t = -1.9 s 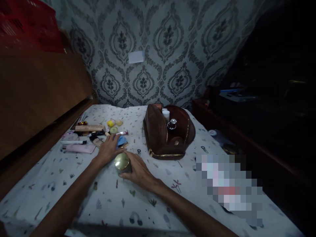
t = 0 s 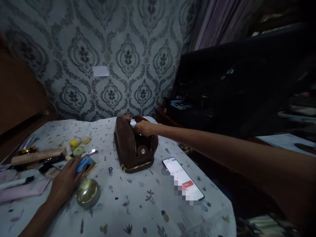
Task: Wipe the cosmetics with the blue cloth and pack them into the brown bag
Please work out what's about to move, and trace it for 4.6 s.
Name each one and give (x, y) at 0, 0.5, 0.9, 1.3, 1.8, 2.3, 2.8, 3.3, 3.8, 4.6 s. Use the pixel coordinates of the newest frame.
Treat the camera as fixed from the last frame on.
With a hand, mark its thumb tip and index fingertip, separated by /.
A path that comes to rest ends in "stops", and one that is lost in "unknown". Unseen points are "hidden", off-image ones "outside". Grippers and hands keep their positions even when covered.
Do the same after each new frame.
blue cloth: (84, 164) (84, 164) (84, 165) (85, 164) (84, 164) (85, 164) (85, 164) (85, 163) (71, 163) (84, 167)
left hand: (83, 166)/(83, 159) (85, 165)/(84, 159) (84, 166)/(83, 159) (84, 165)/(84, 159) (84, 165)/(84, 159) (86, 165)/(83, 161) (87, 165)/(84, 161) (88, 164)/(83, 161) (70, 158)/(71, 151) (87, 172)/(85, 159)
right hand: (142, 134)/(138, 132) (139, 127)/(137, 124) (141, 125)/(138, 124) (140, 126)/(138, 124) (139, 127)/(138, 123) (138, 128)/(136, 124) (140, 126)/(135, 123) (138, 122)/(137, 120) (103, 161)/(102, 162) (92, 165)/(91, 160)

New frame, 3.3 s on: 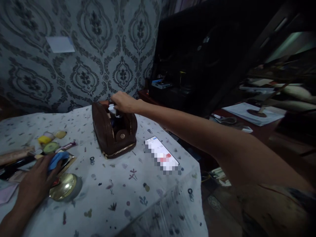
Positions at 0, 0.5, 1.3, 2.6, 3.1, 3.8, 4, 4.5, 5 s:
blue cloth: (58, 159) (37, 162) (59, 163) stops
left hand: (61, 160)/(57, 157) (34, 158)/(36, 150) (64, 167)/(59, 155) (60, 170)/(63, 153) (63, 168)/(63, 153) (62, 169)/(62, 153) (62, 169)/(62, 154) (60, 170)/(62, 154) (63, 168)/(62, 153)
right hand: (114, 106)/(113, 103) (73, 154)/(74, 154) (68, 159)/(66, 155) (115, 107)/(113, 107) (115, 110)/(116, 112) (118, 110)/(117, 112) (119, 112)/(116, 113) (118, 114)/(117, 116) (90, 127)/(84, 127)

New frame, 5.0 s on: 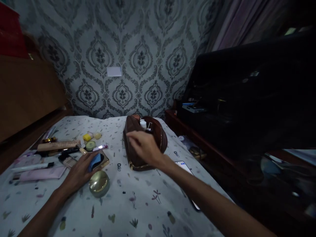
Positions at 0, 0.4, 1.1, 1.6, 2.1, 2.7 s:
blue cloth: (95, 161) (93, 158) (100, 154) (92, 154) (102, 152) (96, 149)
square gold and black compact: (101, 160) (100, 154) (109, 155) (104, 157) (111, 152) (107, 152)
left hand: (99, 165)/(99, 152) (101, 158)/(99, 144) (105, 146)/(108, 147) (91, 142)/(86, 156) (108, 154)/(105, 140) (101, 151)/(98, 138)
right hand: (131, 137)/(125, 136) (102, 149)/(100, 150) (112, 154)/(108, 150) (112, 156)/(112, 153) (110, 158)/(116, 144) (110, 157)/(111, 151)

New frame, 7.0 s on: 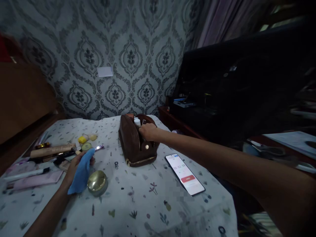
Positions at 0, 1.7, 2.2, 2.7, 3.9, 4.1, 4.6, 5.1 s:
blue cloth: (82, 171) (98, 183) (107, 171) (98, 185) (97, 179) (96, 182) (101, 158) (105, 159)
round jar with gold lid: (98, 183) hidden hidden (108, 174) (111, 172) (108, 180) (108, 165) (107, 169)
left hand: (92, 156)/(91, 153) (103, 189)/(104, 171) (111, 171)/(110, 164) (107, 159)/(104, 167) (108, 172)/(111, 161) (105, 174)/(111, 166) (108, 165)/(105, 153) (109, 170)/(104, 153)
right hand: (144, 135)/(142, 134) (115, 159)/(111, 156) (99, 186)/(103, 164) (104, 185)/(106, 167) (101, 184)/(106, 168) (107, 177)/(103, 181) (108, 169)/(109, 162) (108, 166)/(109, 161)

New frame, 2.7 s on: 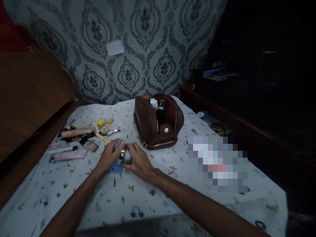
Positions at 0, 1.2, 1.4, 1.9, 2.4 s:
blue cloth: (117, 165) (115, 160) (113, 162) (118, 140) (121, 142)
round jar with gold lid: (125, 155) (128, 154) (125, 161) (124, 148) (124, 151)
left hand: (123, 142)/(121, 149) (125, 155)/(127, 144) (121, 156)/(127, 149) (124, 148)/(121, 136) (126, 152)/(121, 137)
right hand: (123, 165)/(123, 149) (119, 164)/(123, 150) (124, 159)/(121, 162) (124, 151)/(126, 145) (125, 149)/(125, 144)

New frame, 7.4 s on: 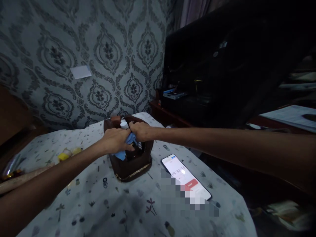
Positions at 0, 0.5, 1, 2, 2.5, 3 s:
blue cloth: (125, 146) (130, 149) (115, 153) (122, 152) (122, 154) (120, 151)
left hand: (133, 146)/(129, 137) (131, 145)/(132, 137) (120, 147)/(117, 152) (110, 156)/(122, 149) (110, 156)/(121, 151) (105, 157)/(119, 149)
right hand: (135, 139)/(132, 127) (143, 148)/(137, 138) (145, 149)/(130, 134) (139, 146)/(132, 137) (124, 154)/(119, 150) unknown

